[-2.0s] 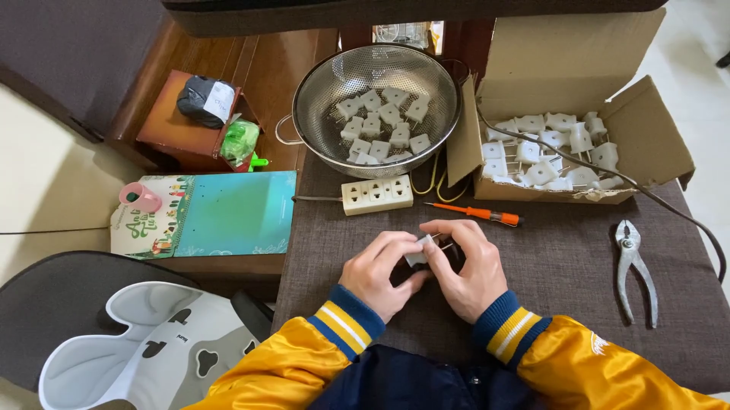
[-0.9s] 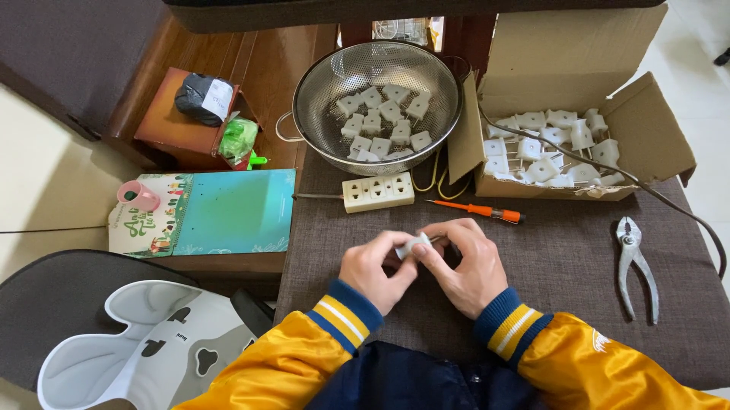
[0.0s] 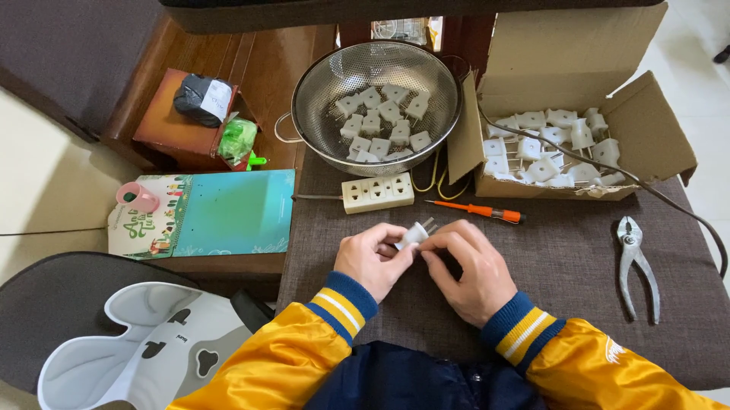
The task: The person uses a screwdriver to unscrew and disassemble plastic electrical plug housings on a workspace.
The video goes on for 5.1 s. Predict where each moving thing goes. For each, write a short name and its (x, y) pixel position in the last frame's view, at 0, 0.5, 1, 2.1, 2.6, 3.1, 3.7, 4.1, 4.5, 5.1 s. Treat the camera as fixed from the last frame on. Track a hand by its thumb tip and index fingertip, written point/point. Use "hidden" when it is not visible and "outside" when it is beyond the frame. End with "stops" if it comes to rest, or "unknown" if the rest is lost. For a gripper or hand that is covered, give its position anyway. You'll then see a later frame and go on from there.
white two-pin plug: (413, 237) (413, 238) (414, 237) (416, 237) (418, 240) (420, 242) (404, 223) (393, 215) stops
orange screwdriver: (477, 210) (477, 210) (477, 210) (477, 210) (477, 210) (477, 210) (477, 210) (477, 210) (475, 215) (449, 238)
left hand: (413, 249)/(407, 238) (413, 250)/(409, 239) (414, 252)/(408, 235) (416, 252)/(410, 237) (418, 254)/(413, 239) (418, 258)/(415, 238) (406, 235)/(402, 227) (396, 224)/(394, 219) stops
right hand: (425, 252)/(423, 247) (428, 249)/(428, 246) (425, 249)/(427, 246) (426, 248)/(429, 246) (427, 247)/(435, 242) (428, 248)/(434, 225) (433, 244)/(431, 224) (463, 227)/(464, 205) (495, 226)/(499, 216) (467, 234)/(459, 220)

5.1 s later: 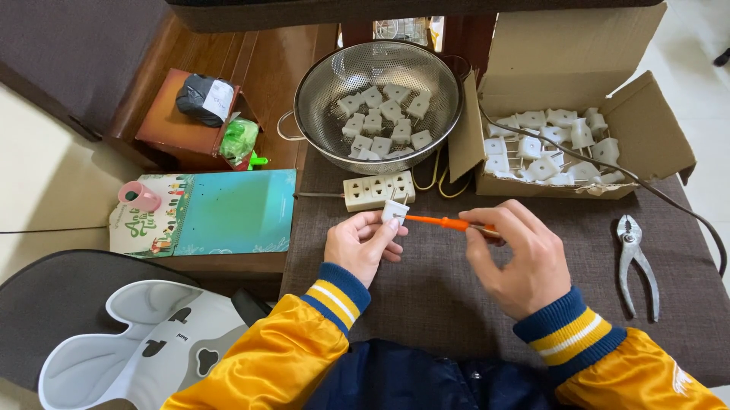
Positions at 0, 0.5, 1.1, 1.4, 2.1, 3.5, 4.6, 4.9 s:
orange screwdriver: (454, 224) (452, 232) (447, 231) (451, 231) (455, 234) (457, 238) stops
left hand: (398, 221)/(396, 218) (399, 224)/(395, 220) (397, 224)/(393, 219) (399, 227)/(396, 221) (401, 233)/(395, 226) (404, 230)/(397, 226) (407, 234)/(400, 225) (408, 238)/(402, 231)
right hand: (469, 232)/(460, 217) (458, 235)/(455, 227) (458, 234)/(452, 230) (460, 238)/(458, 228) (464, 243)/(466, 233) stops

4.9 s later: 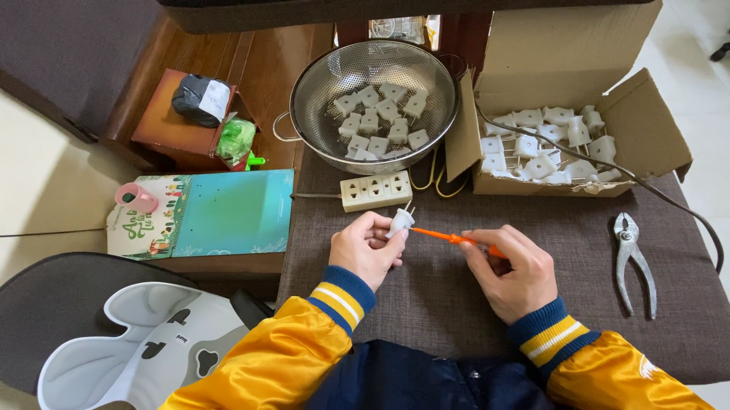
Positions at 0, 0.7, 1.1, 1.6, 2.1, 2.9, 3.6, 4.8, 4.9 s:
right hand: (462, 243)/(463, 235) (477, 239)/(477, 243) (465, 244)/(468, 244) (471, 242)/(467, 250) (472, 243)/(468, 241) (464, 244)/(464, 242) (463, 246)/(461, 244) (463, 246)/(465, 235) (462, 247)/(464, 235)

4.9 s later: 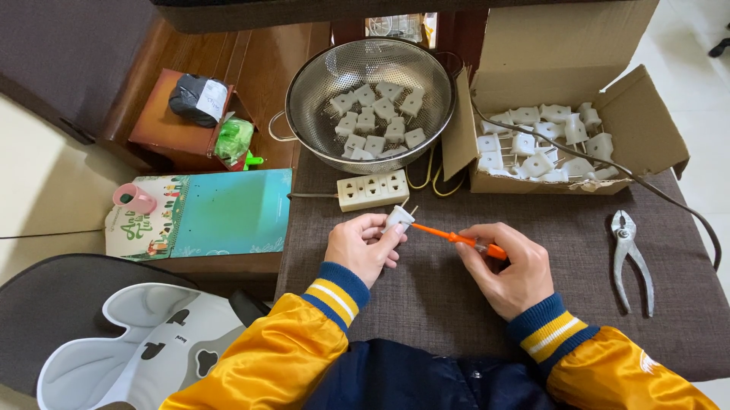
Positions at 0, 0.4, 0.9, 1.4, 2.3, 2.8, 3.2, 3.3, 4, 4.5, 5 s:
right hand: (459, 244)/(461, 232) (459, 245)/(460, 233) (456, 247)/(458, 235) (455, 249)/(454, 237) (453, 248)/(451, 237) (452, 252)/(457, 237) stops

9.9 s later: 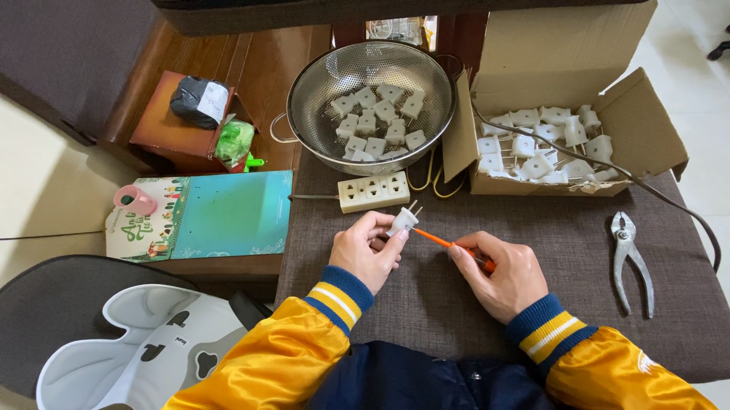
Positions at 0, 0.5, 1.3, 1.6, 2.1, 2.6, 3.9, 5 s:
right hand: (454, 253)/(455, 251) (455, 252)/(454, 250) (456, 252)/(455, 250) (455, 252)/(455, 250) (455, 252)/(455, 250) (463, 246)/(458, 237) (458, 249)/(450, 232) (458, 254)/(451, 244)

